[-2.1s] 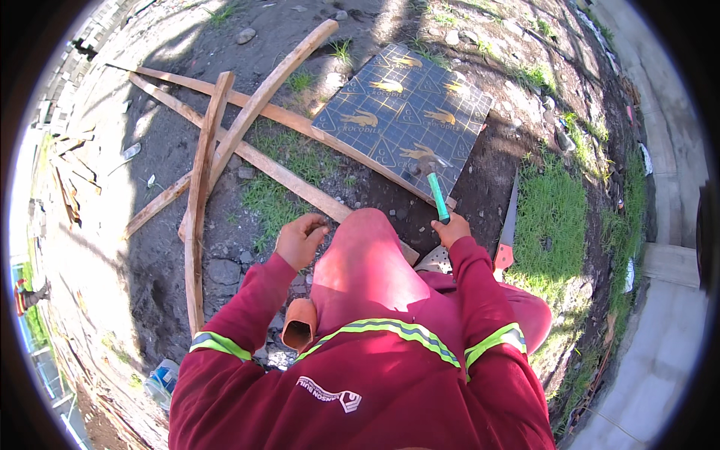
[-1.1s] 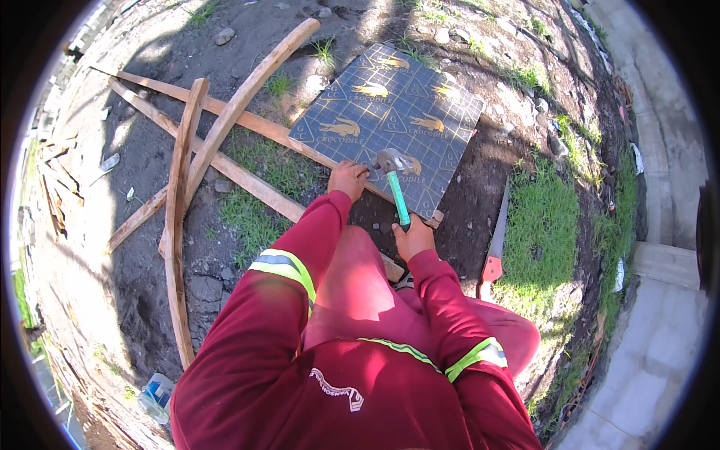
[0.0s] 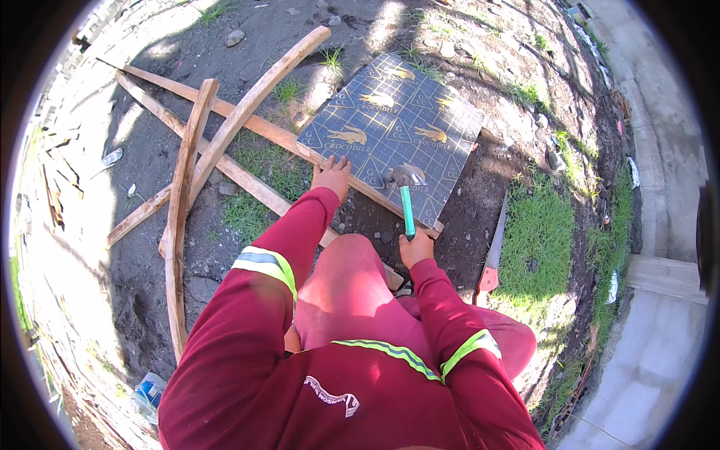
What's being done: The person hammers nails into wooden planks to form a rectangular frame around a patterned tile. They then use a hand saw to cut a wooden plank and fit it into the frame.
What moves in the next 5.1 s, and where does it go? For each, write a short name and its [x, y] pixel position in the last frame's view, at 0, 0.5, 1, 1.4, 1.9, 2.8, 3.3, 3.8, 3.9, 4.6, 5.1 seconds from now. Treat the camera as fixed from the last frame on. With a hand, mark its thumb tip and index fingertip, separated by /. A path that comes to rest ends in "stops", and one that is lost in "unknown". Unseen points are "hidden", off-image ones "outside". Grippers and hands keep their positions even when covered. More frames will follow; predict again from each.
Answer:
claw hammer with green handle: [406, 200] [412, 196] [497, 204] [400, 192] [499, 259] [449, 273] stops
dark patterned panel with wooden frame: [395, 135] [395, 135] [395, 135] [395, 135] [393, 139] [394, 133] [477, 81] [396, 133] [402, 140] [409, 155] [409, 155]
left hand: [337, 184]/[347, 161] [337, 186]/[348, 163] [337, 186]/[347, 164] [334, 180]/[343, 163] [332, 114]/[310, 105] [328, 102]/[307, 112] [357, 11]/[350, 14] [341, 138]/[354, 141] [364, 165]/[373, 169] [305, 219]/[298, 216] [232, 257]/[206, 256]
right hand: [405, 226]/[413, 228] [409, 228]/[417, 230] [436, 192]/[438, 199] [401, 221]/[407, 220] [501, 290]/[512, 291] [466, 147]/[459, 151] [538, 142]/[547, 127] [466, 168]/[470, 143] [480, 184]/[480, 159] [515, 238]/[518, 222] [513, 235]/[512, 223]

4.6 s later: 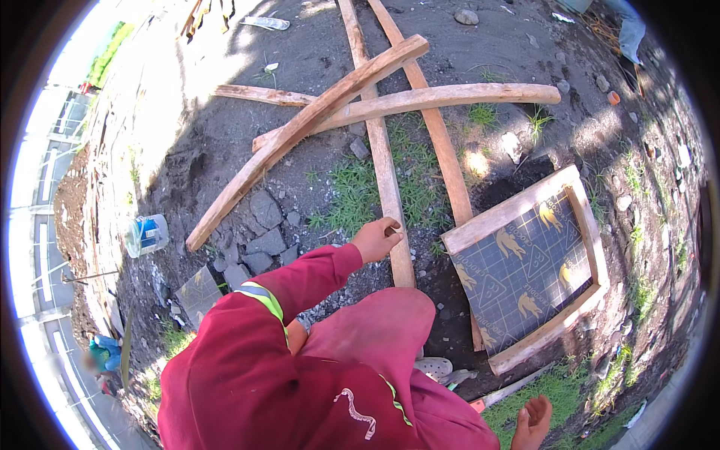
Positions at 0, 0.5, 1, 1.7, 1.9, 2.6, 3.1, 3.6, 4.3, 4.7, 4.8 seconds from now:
dark patterned panel with wooden frame: [525, 270] [525, 270] [525, 270] [525, 270] [525, 270] [522, 254] [533, 257] stops
brown wooden plank: [295, 129] [295, 129] [296, 142] [337, 213] [352, 204] [383, 191] [430, 224] [431, 237] [417, 248] [423, 246] [425, 244]
left hand: [402, 240]/[398, 229] [313, 204]/[292, 183] [275, 175]/[263, 157] [318, 226]/[310, 207] [318, 231]/[306, 203] [323, 222]/[325, 192] [342, 246]/[360, 217] [382, 210]/[414, 198] [374, 217]/[404, 210] [383, 218]/[411, 210] [387, 216]/[416, 209]
right hand: [521, 411]/[535, 401] [521, 404]/[531, 393] [519, 422]/[524, 420] [520, 411]/[530, 401] [519, 395]/[534, 383] [498, 338]/[519, 348] [531, 337]/[548, 345] [501, 368]/[523, 372] [488, 357]/[524, 353] [489, 355]/[514, 348] [490, 354]/[511, 348]

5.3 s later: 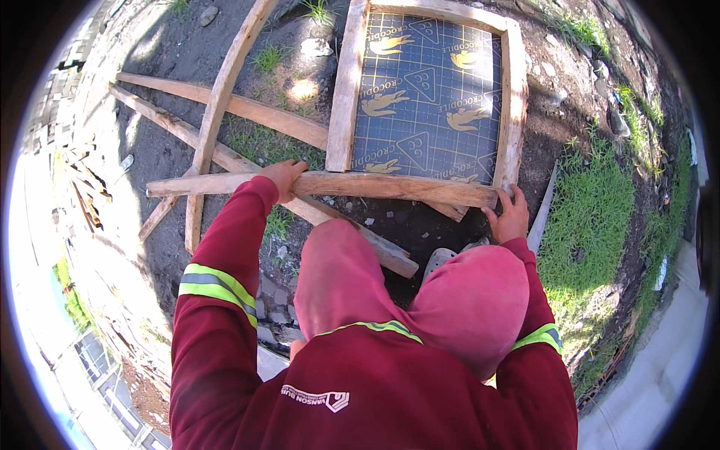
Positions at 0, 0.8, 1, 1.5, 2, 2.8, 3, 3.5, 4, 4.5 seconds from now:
brown wooden plank: [321, 183] [312, 183] [314, 184] [307, 183] [307, 184] [309, 184] [317, 200] [312, 185] [260, 125] [308, 164]
hand saw with red handle: [540, 223] [540, 223] [540, 223] [540, 223] [540, 223] [540, 223] [540, 223] [540, 223] [530, 238] hidden
left hand: [290, 195]/[304, 169] [350, 178]/[326, 179] [351, 180]/[327, 182] [353, 178]/[330, 184] [355, 179]/[331, 184] [352, 180]/[330, 182] [339, 194]/[321, 187] [292, 181]/[286, 171] [226, 137]/[245, 141] [298, 143]/[307, 156]
right hand: [486, 210]/[499, 188] [492, 212]/[504, 191] [493, 213]/[506, 192] [498, 214]/[510, 192] [499, 214]/[511, 193] [498, 211]/[513, 189] [514, 191]/[537, 184] [528, 169]/[545, 164] [515, 262]/[533, 264] [515, 283]/[524, 288]

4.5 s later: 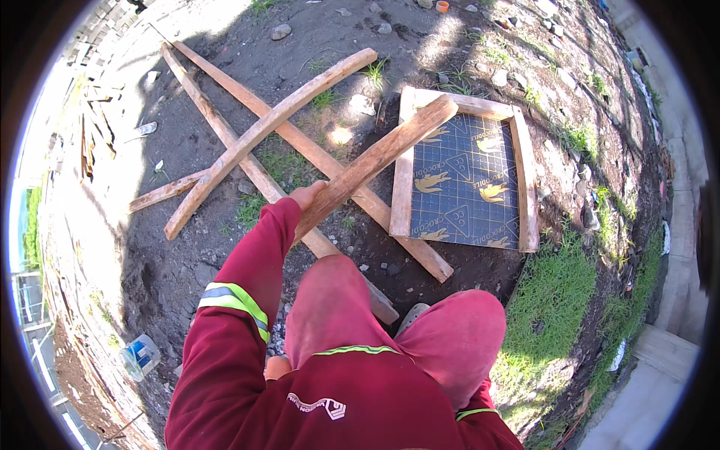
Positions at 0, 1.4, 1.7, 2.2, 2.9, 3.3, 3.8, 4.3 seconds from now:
brown wooden plank: [324, 202] [214, 172] [234, 175] [256, 180] [278, 204] [297, 260] [293, 194] [304, 186]
pale wooden plank with grey stains: [261, 128] [261, 128] [261, 128] [261, 128] [261, 128] [269, 141] [269, 155] [281, 153]
hand saw with red handle: hidden [315, 85] [374, 29] [378, 72] [443, 125] [451, 156] stops
left hand: [323, 181]/[323, 195] [197, 155]/[215, 166] [221, 159]/[234, 168] [242, 165]/[251, 182] [243, 227]/[247, 234] [263, 270]/[265, 266] [281, 179]/[284, 197] [311, 165]/[302, 180]
right hand: [475, 352]/[483, 357] [365, 80]/[364, 75] [418, 36]/[414, 33] [438, 61]/[431, 57] [420, 160]/[432, 133] [383, 142]/[386, 114] [380, 216]/[393, 196] [391, 221]/[409, 200]

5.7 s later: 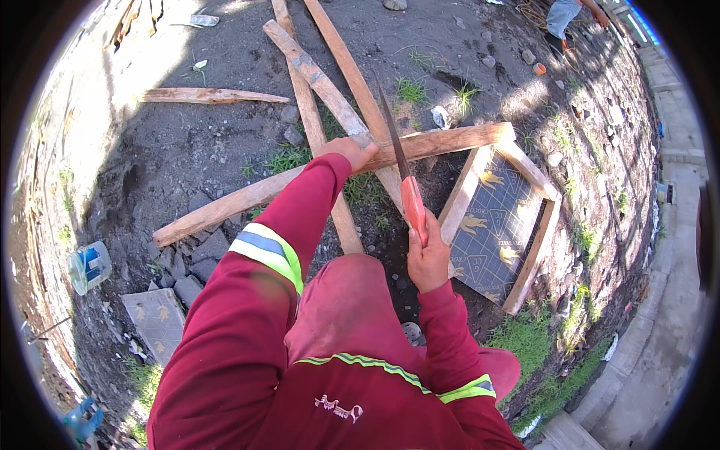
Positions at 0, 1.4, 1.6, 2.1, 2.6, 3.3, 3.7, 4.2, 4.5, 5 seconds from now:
brown wooden plank: [332, 169] [328, 173] [318, 175] [330, 165] [336, 167] stops
hand saw with red handle: [404, 171] [397, 191] [394, 178] [405, 168] [399, 180] [414, 219] [409, 217] [420, 233] [400, 179] [395, 158]
left hand: [375, 145]/[350, 153] [377, 148]/[353, 160] [380, 156]/[354, 151] [365, 166]/[343, 146] [378, 143]/[358, 149] [376, 144]/[358, 148] [365, 139]/[358, 147] stops
right hand: [417, 227]/[428, 204] [410, 255]/[418, 232] [405, 236]/[415, 215] [417, 226]/[426, 206] [412, 241]/[422, 219] [424, 268]/[434, 244] [422, 273]/[436, 248] [433, 280]/[444, 254] [418, 248]/[427, 227] [411, 222]/[419, 202]

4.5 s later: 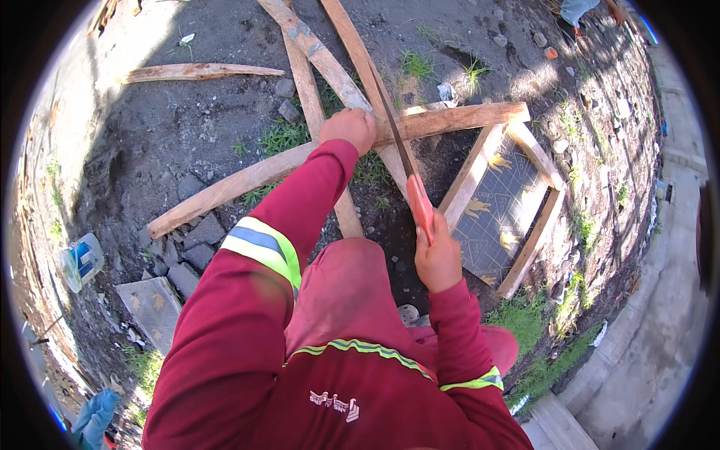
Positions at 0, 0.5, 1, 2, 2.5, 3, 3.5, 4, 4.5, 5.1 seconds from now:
hand saw with red handle: [406, 163] [400, 138] [400, 147] [399, 141] [402, 153] [395, 139] [420, 213] [421, 212] [413, 186] [403, 160]
left hand: [367, 114]/[360, 121] [367, 115]/[360, 122] [368, 113]/[360, 121] [367, 114]/[359, 122] [368, 114]/[360, 122] [365, 110]/[357, 116] [367, 114]/[358, 121] [366, 113]/[358, 120] [367, 112]/[357, 120] [360, 128]/[345, 111]
right hand: [423, 237]/[433, 215] [415, 206]/[424, 186] [419, 229]/[429, 210] [416, 218]/[424, 201] [417, 226]/[427, 210] [408, 203]/[418, 190] [429, 268]/[440, 252] [429, 266]/[439, 252] [425, 245]/[434, 231] [416, 224]/[426, 213]

